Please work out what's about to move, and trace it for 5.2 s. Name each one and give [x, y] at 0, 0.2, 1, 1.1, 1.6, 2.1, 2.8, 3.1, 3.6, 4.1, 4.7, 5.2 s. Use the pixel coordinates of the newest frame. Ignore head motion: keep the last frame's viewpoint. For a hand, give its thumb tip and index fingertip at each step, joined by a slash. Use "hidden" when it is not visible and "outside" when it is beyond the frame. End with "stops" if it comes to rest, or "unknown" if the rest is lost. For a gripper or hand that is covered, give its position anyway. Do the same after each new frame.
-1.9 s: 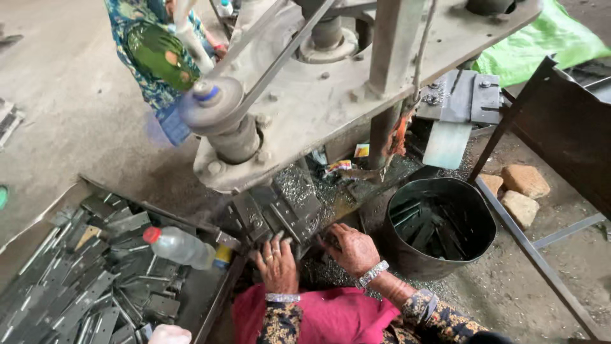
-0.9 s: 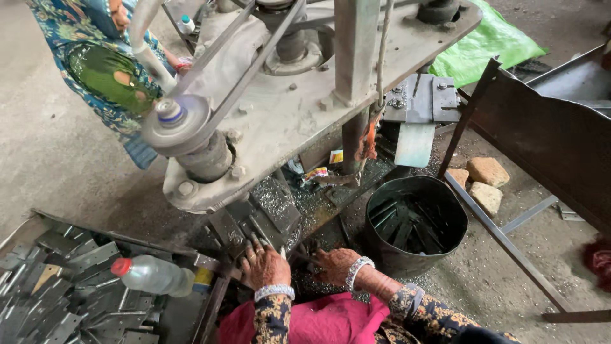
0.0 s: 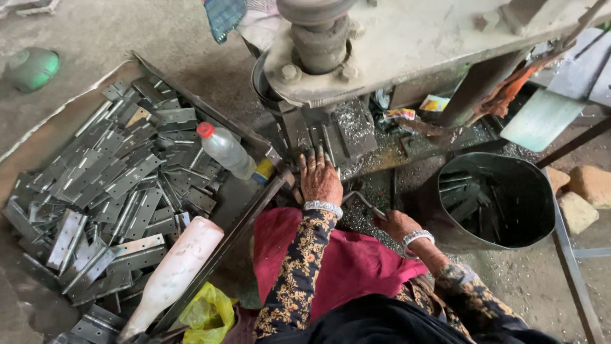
bent metal lever handle: [363, 200] [358, 195] [361, 201] [362, 198] [355, 195] [338, 193] [340, 187] [348, 192] [350, 199] [349, 206] [352, 203] [353, 201]
steel hinge: [319, 146] [312, 136] [305, 123] [306, 121] hidden hidden hidden hidden hidden hidden hidden hidden
steel hinge: hidden hidden hidden hidden hidden hidden [288, 166] [306, 148] [303, 142] [302, 142] [303, 138] [299, 135]
left hand: [334, 164]/[322, 149] [331, 158]/[318, 146] [320, 140]/[315, 137] [318, 137]/[312, 133] [285, 186]/[277, 178] [260, 153]/[250, 139] [278, 187]/[287, 166] [334, 180]/[320, 161] [319, 173]/[312, 165] [312, 165]/[305, 153] [318, 155]/[313, 144] [310, 149]/[307, 142]
right hand: [370, 215]/[383, 216] [373, 217]/[382, 213] [375, 219]/[386, 218] [376, 217]/[389, 215] [377, 208]/[387, 195] [348, 188]/[358, 178] [355, 189]/[367, 180] [354, 199]/[368, 188] [363, 225]/[376, 227] [363, 228]/[372, 226] [361, 220]/[376, 220] [367, 222]/[379, 220]

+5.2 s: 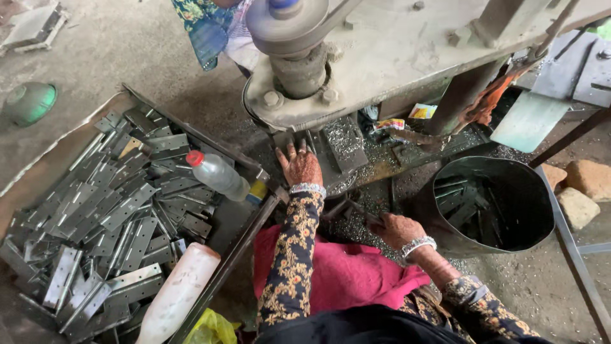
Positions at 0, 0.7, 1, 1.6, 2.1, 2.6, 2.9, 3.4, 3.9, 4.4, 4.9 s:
bent metal lever handle: [358, 207] [355, 196] [357, 199] [357, 197] [359, 198] [353, 198] [362, 204] [364, 203] [361, 205] [365, 201] [345, 191]
steel hinge: [300, 144] [309, 144] [306, 142] [309, 145] [311, 139] [308, 155] [313, 153] [310, 142] [304, 135] hidden hidden
left hand: [311, 157]/[308, 151] [336, 183]/[327, 175] [345, 169]/[312, 150] [336, 179]/[317, 155] [338, 158]/[332, 154] [327, 168]/[319, 166] [329, 173]/[322, 165] [329, 165]/[320, 157] [317, 154]/[316, 150] [326, 162]/[313, 143] [203, 172]/[185, 151]
right hand: [374, 227]/[386, 225] [369, 199]/[380, 183] [367, 208]/[379, 189] [366, 210]/[376, 193] [363, 210]/[375, 195] [370, 216]/[383, 207] [374, 224]/[387, 223] [377, 223]/[388, 221] [379, 223]/[389, 219] [381, 226]/[392, 213] [362, 184]/[373, 176]

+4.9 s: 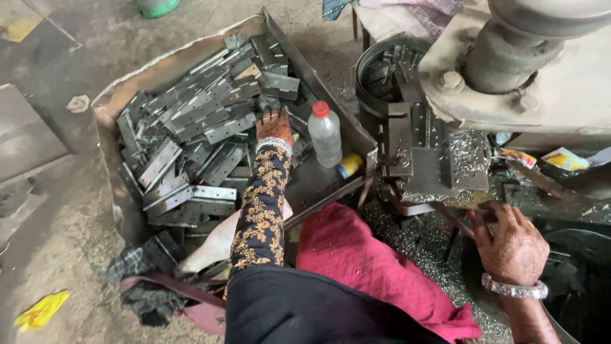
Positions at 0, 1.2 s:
steel hinge: [270, 105] [308, 174]
left hand: [293, 134]/[284, 106] [311, 167]/[296, 150]

